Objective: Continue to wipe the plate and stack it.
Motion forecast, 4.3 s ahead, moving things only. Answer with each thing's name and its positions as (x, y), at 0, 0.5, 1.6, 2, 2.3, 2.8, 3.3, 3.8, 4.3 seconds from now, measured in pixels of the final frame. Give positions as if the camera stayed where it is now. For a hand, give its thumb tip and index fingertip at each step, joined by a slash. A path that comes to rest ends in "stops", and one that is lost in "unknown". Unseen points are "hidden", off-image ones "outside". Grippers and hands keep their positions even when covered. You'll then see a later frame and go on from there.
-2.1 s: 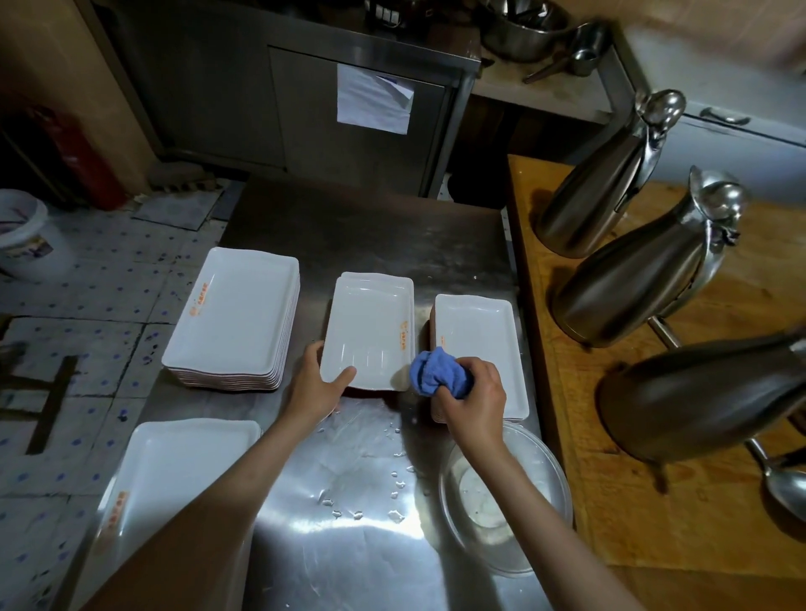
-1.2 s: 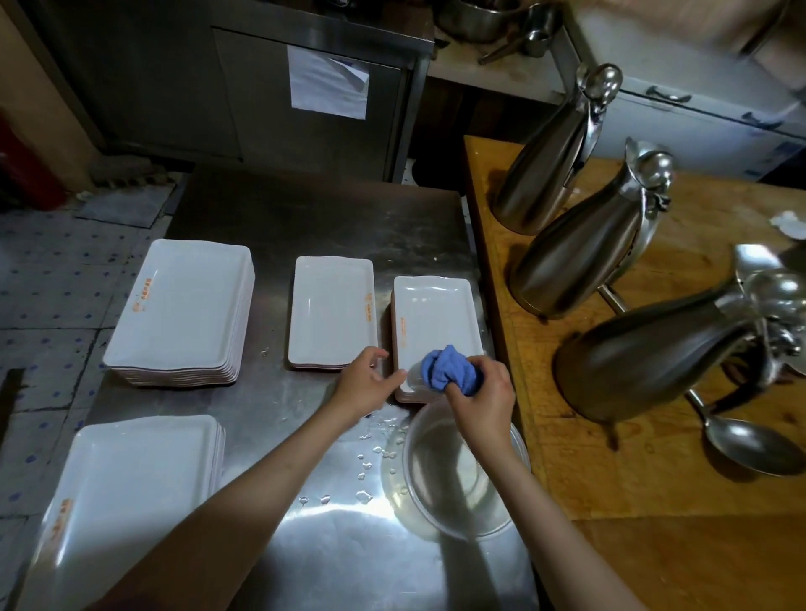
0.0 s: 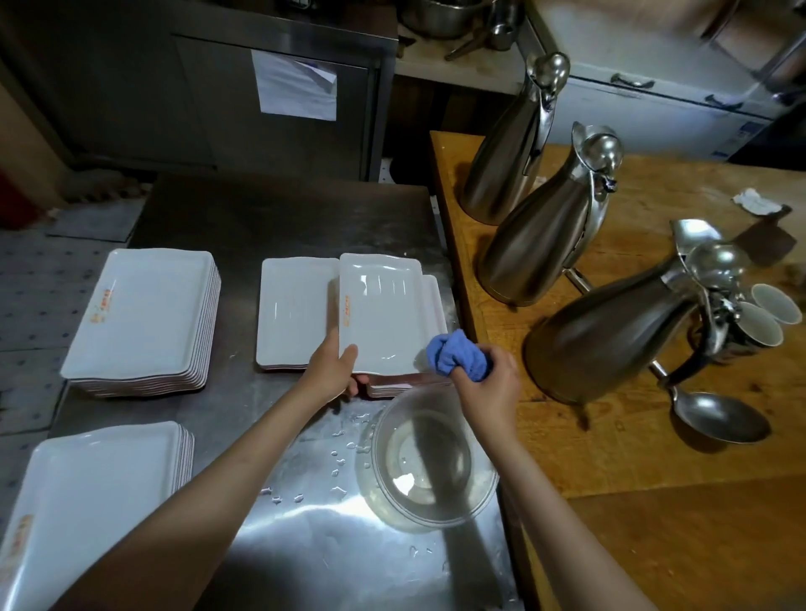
blue cloth: (456, 354) (480, 355) (487, 382) (480, 391) (455, 401) (441, 390) (436, 363) (441, 327) (452, 305)
white rectangular plate: (383, 315) (403, 349) (439, 353) (410, 359) (403, 358) (420, 370) (415, 366) (425, 367) (429, 379)
left hand: (352, 346)/(354, 336) (360, 381)/(366, 364) (378, 388)/(379, 363) (375, 392)/(372, 369) (379, 400)/(377, 383) (383, 402)/(388, 380) (380, 398)/(382, 376) (382, 398)/(387, 378) (385, 404)/(394, 386)
right hand: (457, 370)/(466, 355) (481, 365)/(492, 353) (487, 393)/(499, 381) (473, 399)/(499, 379) (454, 419)/(462, 398) (457, 405)/(455, 390) (440, 390)/(437, 370) (450, 349)/(451, 328) (459, 315)/(471, 285)

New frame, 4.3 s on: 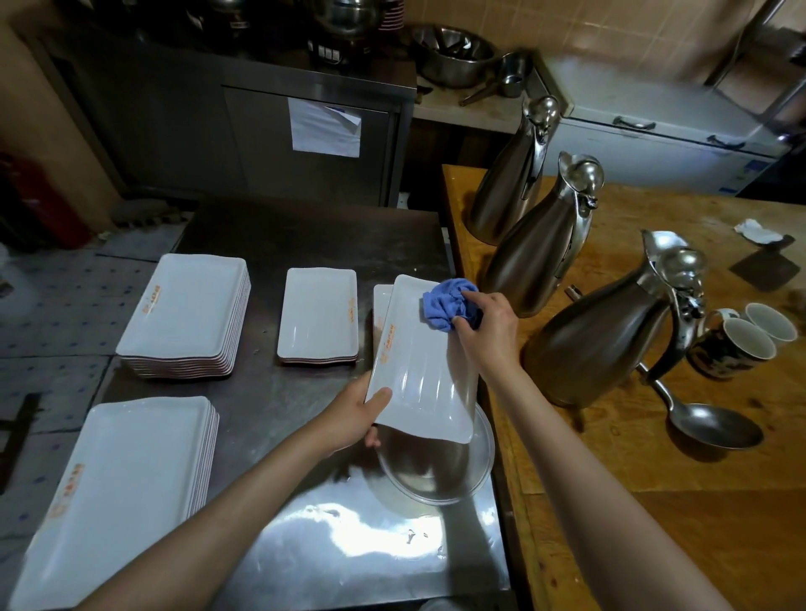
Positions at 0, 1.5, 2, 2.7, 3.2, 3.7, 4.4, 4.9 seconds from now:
blue cloth: (451, 304) (414, 393) (424, 374) (432, 353) (449, 315) (416, 331) (429, 311) (389, 350)
white rectangular plate: (426, 359) (412, 345) (406, 338) (414, 342) (422, 355) (419, 358) (419, 369) (414, 367)
left hand: (388, 386)/(397, 372) (396, 396)/(394, 368) (392, 387)/(389, 361) (385, 383)/(389, 366) (389, 392)/(398, 376) (386, 394)/(392, 381) (388, 400)/(394, 386) (385, 398)/(389, 387)
right hand: (457, 312)/(468, 287) (431, 407)/(419, 394) (424, 393)/(443, 351) (447, 376)/(445, 351) (463, 325)/(470, 298) (430, 339)/(428, 320) (447, 312)/(455, 297) (406, 350)/(399, 336)

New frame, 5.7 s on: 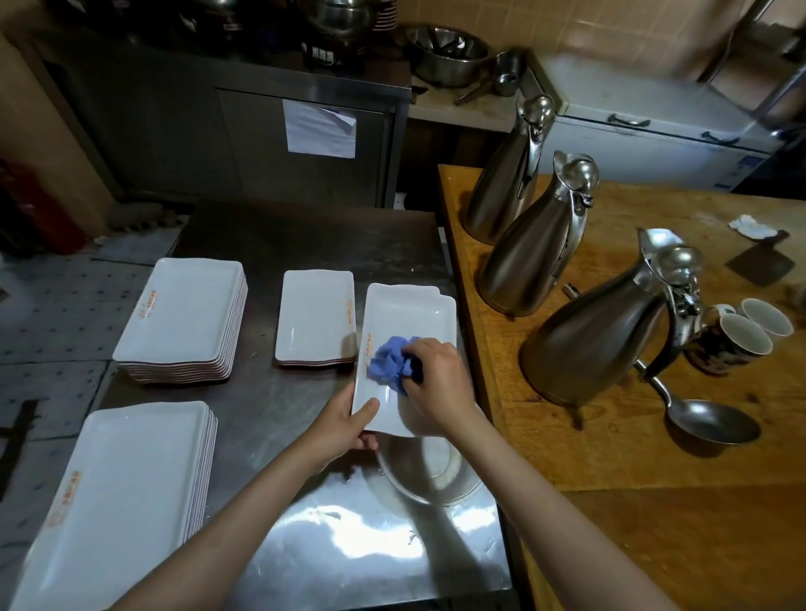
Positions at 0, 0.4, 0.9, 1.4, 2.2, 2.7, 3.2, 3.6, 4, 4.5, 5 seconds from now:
blue cloth: (393, 363) (402, 349) (375, 351) (371, 350) (385, 354) (419, 358) (438, 364) (442, 367) (445, 362) (454, 352) (462, 365)
white rectangular plate: (405, 362) (364, 341) (319, 330) (316, 328) (316, 313) stops
white rectangular plate: (400, 316) (400, 316) (400, 316) (400, 316) (400, 316) (400, 316) (409, 320) (403, 322) (394, 318) (396, 318) (406, 345)
left hand: (379, 396)/(384, 382) (342, 377)/(345, 365) (294, 358)/(299, 354) (302, 360)/(280, 351) (307, 379)/(263, 352) (366, 371)/(347, 364) (389, 368)/(368, 362) (372, 359)/(369, 355) (362, 356)/(360, 347) (368, 365)/(373, 361) (367, 381)/(376, 371)
right hand: (404, 371)/(404, 350) (415, 359)/(411, 347) (387, 359)/(382, 350) (383, 358)/(378, 348) (396, 363)/(391, 350) (432, 367)/(427, 353) (452, 373)/(446, 360) (451, 376)/(446, 361) (456, 372)/(451, 356) (466, 362)/(461, 345) (471, 375)/(467, 357)

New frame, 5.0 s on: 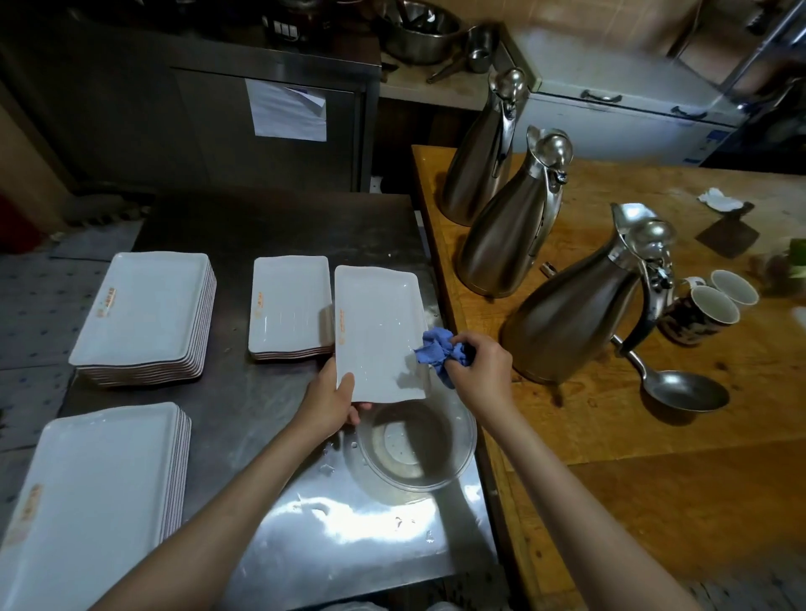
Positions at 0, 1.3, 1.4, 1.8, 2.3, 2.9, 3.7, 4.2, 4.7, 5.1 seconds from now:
blue cloth: (442, 350) (444, 373) (444, 373) (434, 377) (430, 369) (426, 356) (439, 286) (427, 282) (395, 315) (381, 365)
white rectangular plate: (380, 334) (420, 344) (421, 342) (403, 336) (395, 325) (399, 321) (411, 342) (420, 355) (414, 350) (406, 336)
left hand: (346, 372)/(355, 360) (358, 384)/(364, 363) (362, 379)/(368, 361) (367, 372)/(366, 349) (363, 364)/(368, 346) (367, 361)/(373, 344) (376, 376)/(385, 354) (384, 380)/(395, 366) (379, 377)/(389, 359) (374, 369)/(382, 354)
right hand: (451, 360)/(447, 342) (454, 382)/(450, 366) (455, 384)/(450, 368) (447, 390)/(443, 376) (422, 382)/(428, 369) (436, 384)/(437, 356) (451, 297)/(456, 274) (439, 286)/(443, 268) (408, 314)/(399, 299) (400, 369)/(382, 353)

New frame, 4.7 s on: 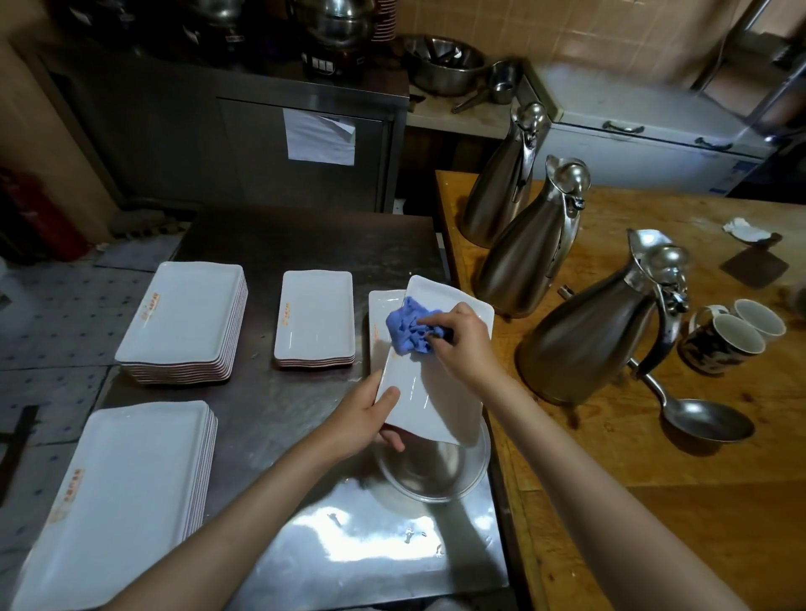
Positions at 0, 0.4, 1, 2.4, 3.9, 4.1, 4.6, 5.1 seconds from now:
blue cloth: (414, 328) (400, 375) (411, 388) (422, 293) (413, 344) (405, 343) (388, 340) (378, 341)
white rectangular plate: (432, 360) (425, 347) (417, 344) (410, 346) (342, 328) (336, 327) (319, 335) (312, 319)
left hand: (397, 386)/(407, 370) (393, 378)/(401, 364) (385, 376)/(395, 364) (374, 385)/(383, 366) (312, 365)/(319, 352) (306, 363)/(312, 351) (287, 359)/(297, 355) (307, 360)/(285, 345)
right hand: (427, 327)/(419, 313) (418, 379)/(401, 363) (432, 398)/(416, 385) (436, 306)/(435, 294) (437, 349)/(429, 334) (428, 346)/(421, 332) (411, 344)/(404, 330) (402, 346)/(393, 332)

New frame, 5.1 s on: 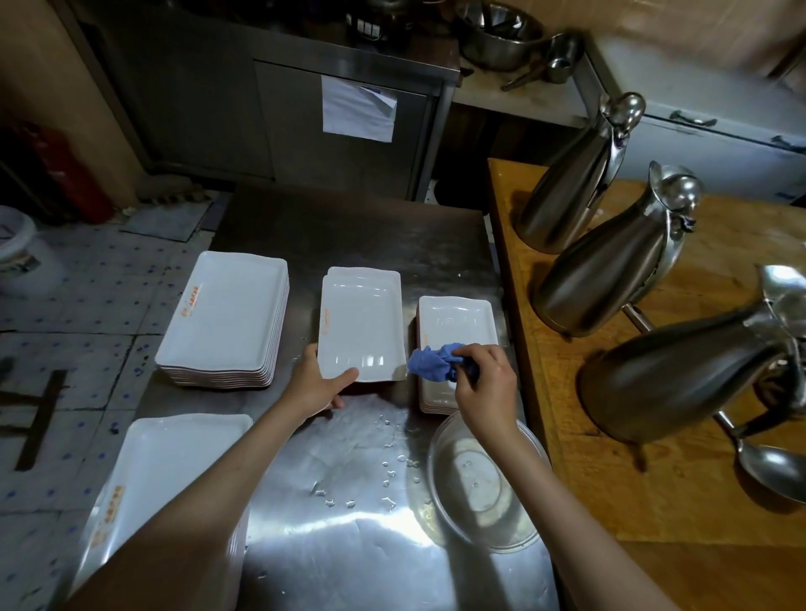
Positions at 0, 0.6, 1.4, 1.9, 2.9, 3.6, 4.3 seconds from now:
blue cloth: (437, 363) (445, 367) (483, 378) (503, 387) (520, 371) (536, 362) (542, 378)
white rectangular plate: (460, 349) (460, 349) (460, 349) (460, 353) (447, 332) (467, 377) (478, 379)
left hand: (354, 372)/(330, 353) (352, 376)/(336, 345) (438, 392)/(415, 395) (429, 382)/(417, 383) (417, 364)/(417, 358) (427, 407)/(432, 384) (428, 409)/(429, 399)
right hand: (463, 371)/(454, 354) (472, 373)/(463, 356) (510, 385)/(502, 369) (529, 395)/(523, 380) (547, 380)/(541, 364) (562, 368)/(556, 353) (569, 384)/(562, 368)

